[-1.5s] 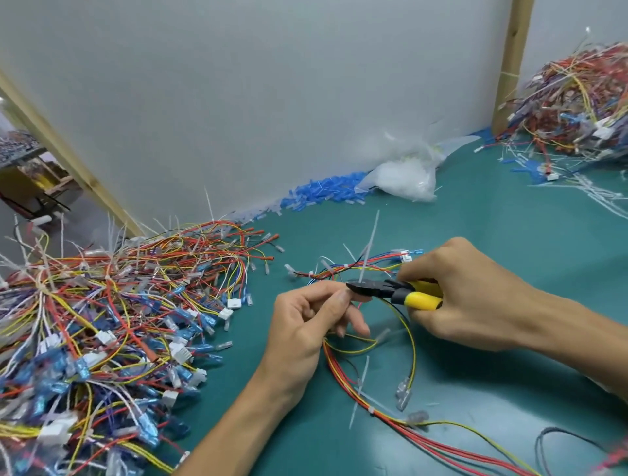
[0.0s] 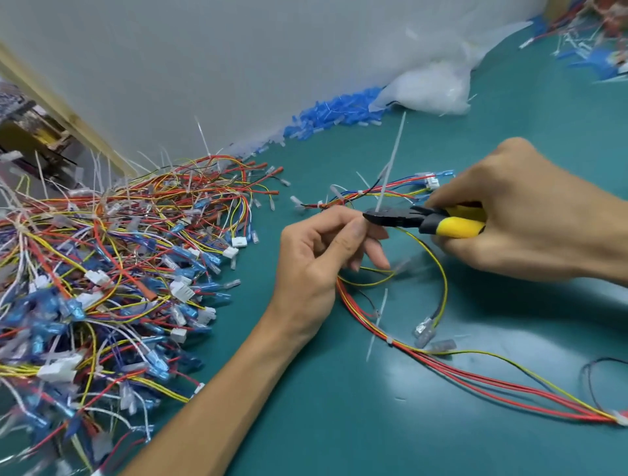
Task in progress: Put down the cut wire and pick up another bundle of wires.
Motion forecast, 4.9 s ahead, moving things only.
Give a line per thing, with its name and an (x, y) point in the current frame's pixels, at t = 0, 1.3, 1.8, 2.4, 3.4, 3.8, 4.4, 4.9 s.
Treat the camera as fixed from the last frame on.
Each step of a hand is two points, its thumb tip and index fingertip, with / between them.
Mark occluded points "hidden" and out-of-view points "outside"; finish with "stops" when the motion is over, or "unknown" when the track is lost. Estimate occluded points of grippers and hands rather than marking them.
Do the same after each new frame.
right hand: (449, 228)/(468, 228) (441, 241)/(444, 228) (422, 233)/(446, 237) (421, 234)/(416, 230) (436, 230)/(460, 235) (423, 242)/(472, 236) (432, 229)/(451, 232) (416, 224)/(457, 232)

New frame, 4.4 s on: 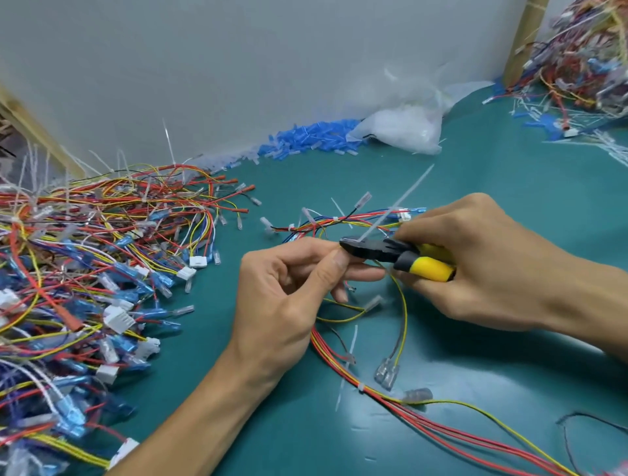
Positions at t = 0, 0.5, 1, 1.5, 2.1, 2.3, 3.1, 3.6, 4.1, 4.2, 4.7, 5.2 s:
yellow and black cutting pliers: (404, 259) (410, 248) (419, 226) (428, 205) (566, 85) (533, 108) (505, 161) (496, 165) (510, 138) (520, 125) (415, 285) (430, 292)
red and yellow wire bundle: (329, 358) (327, 358) (321, 345) (378, 337) (510, 260) (532, 260) (564, 277) (560, 266) (559, 258) (565, 261) (368, 296) (363, 285)
left hand: (340, 255)/(359, 262) (338, 254)/(358, 267) (308, 248)/(296, 245) (366, 263)/(377, 220) (348, 295)/(373, 273) (359, 295)/(368, 262) (354, 285)/(367, 258) (354, 287)/(366, 265) (350, 282)/(362, 260) (358, 279)/(367, 262) (310, 233)/(314, 217) (276, 218)/(281, 206)
right hand: (409, 265)/(428, 270) (394, 258)/(434, 270) (399, 236)/(421, 243) (391, 220)/(365, 209) (544, 112)/(546, 84) (514, 132)/(520, 114) (511, 183)/(518, 167) (504, 174)/(504, 168) (506, 152)/(505, 148) (494, 132)/(496, 127) (397, 295)/(391, 289) (420, 331)/(434, 308)

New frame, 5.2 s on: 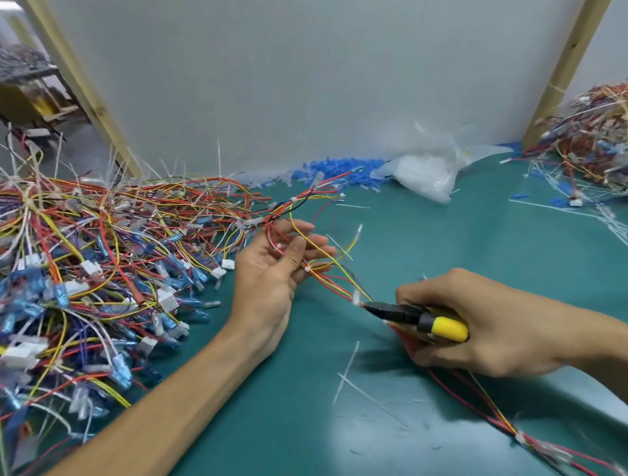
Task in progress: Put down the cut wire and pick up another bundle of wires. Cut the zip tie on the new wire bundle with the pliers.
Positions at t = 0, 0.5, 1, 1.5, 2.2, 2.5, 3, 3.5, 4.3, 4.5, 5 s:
yellow and black cutting pliers: (424, 321) (474, 228) (476, 232) (440, 258) (516, 200) (538, 202) (538, 205) (450, 232) (413, 251) (418, 252) (413, 255)
red and yellow wire bundle: (368, 306) (409, 229) (420, 242) (428, 322) (479, 184) (575, 287) (555, 258) stops
left hand: (304, 239)/(310, 230) (315, 243)/(320, 217) (317, 243)/(318, 219) (377, 292)/(363, 283) (382, 293)/(374, 311) (366, 288)/(358, 306) (350, 277)/(341, 291) (289, 218)/(280, 222) (105, 135)/(112, 141) (153, 157)/(165, 165) (210, 145)/(204, 167)
right hand: (411, 354)/(426, 335) (421, 250)/(452, 234) (422, 242)/(449, 243) (395, 271)/(426, 272) (488, 198)/(495, 193) (529, 219)/(528, 222) (501, 188)/(498, 170) (417, 248)/(422, 247) (399, 268)/(420, 266) (400, 270)/(419, 265) (398, 274)/(413, 266)

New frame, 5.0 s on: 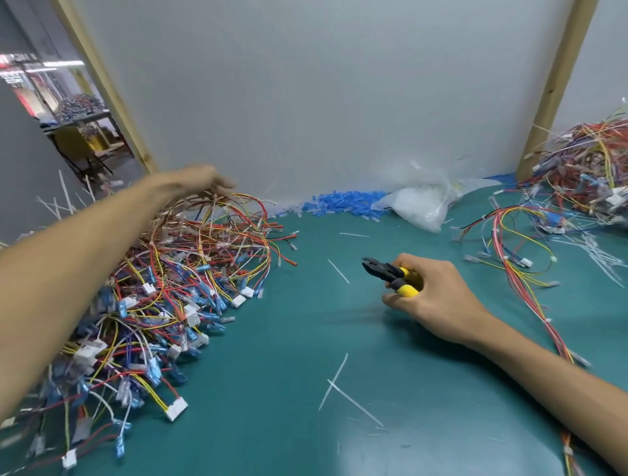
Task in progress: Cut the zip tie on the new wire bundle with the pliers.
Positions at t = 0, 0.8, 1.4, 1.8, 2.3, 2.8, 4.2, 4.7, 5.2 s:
yellow and black cutting pliers: (397, 280) (396, 281) (402, 278) (436, 254) (419, 275) (469, 247) (537, 247) (553, 243) (569, 238)
red and yellow wire bundle: (226, 206) (244, 160) (257, 145) (315, 209) (372, 284) (410, 241) (476, 217) (499, 211) (525, 204)
left hand: (231, 187)/(226, 204) (230, 124)/(232, 132) (248, 110)/(259, 109) (326, 173)/(341, 174) (325, 266)/(354, 237) (297, 263)/(288, 261) (219, 265)/(234, 211) (212, 244)/(228, 202) (235, 278)/(238, 216)
right hand: (385, 296)/(397, 289) (384, 296)/(401, 291) (381, 292)/(405, 287) (405, 251)/(401, 264) (388, 298)/(388, 298) (428, 239)/(449, 245) (532, 211)/(559, 222) unknown

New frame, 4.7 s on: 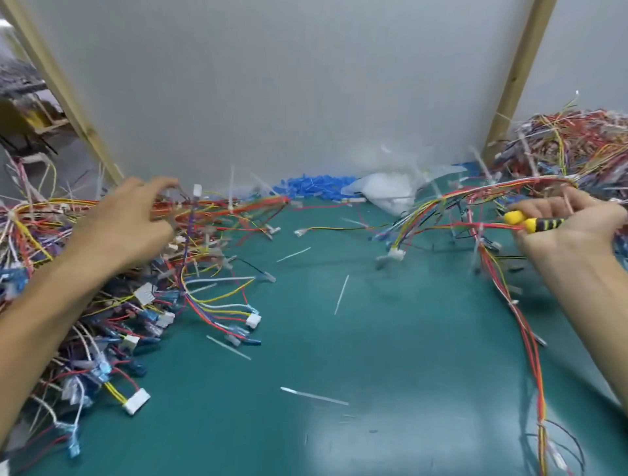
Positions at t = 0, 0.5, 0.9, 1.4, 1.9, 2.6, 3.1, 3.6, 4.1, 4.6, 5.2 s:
yellow and black cutting pliers: (515, 225) (529, 221) (504, 197) (489, 201) (486, 195) (459, 205) (394, 257) hidden hidden hidden (448, 235)
red and yellow wire bundle: (466, 194) (490, 188) (434, 183) (397, 193) (411, 209) (392, 220) (423, 228) hidden hidden hidden (430, 310)
left hand: (166, 228)/(184, 181) (194, 265)/(197, 197) (291, 215)/(283, 230) (166, 192)/(169, 203) (244, 210)/(247, 228) (286, 245)/(274, 258) (306, 259)/(309, 236) unknown

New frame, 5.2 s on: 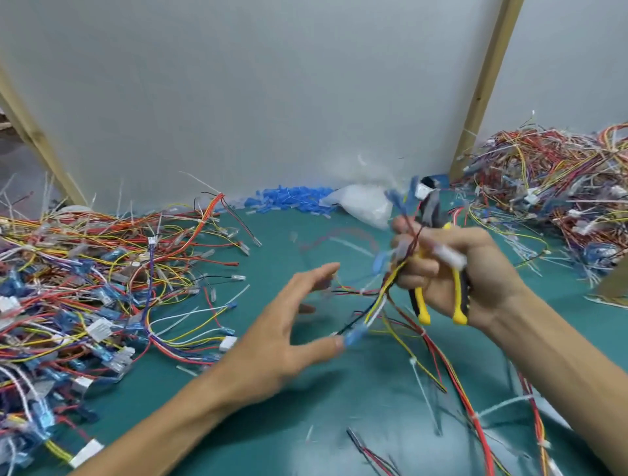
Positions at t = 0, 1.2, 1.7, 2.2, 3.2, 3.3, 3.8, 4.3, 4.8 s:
yellow and black cutting pliers: (437, 250) hidden hidden hidden hidden (412, 265) (413, 248) (374, 283) (394, 267)
red and yellow wire bundle: (422, 329) hidden hidden hidden hidden (401, 370) (377, 362) (378, 356) (402, 332)

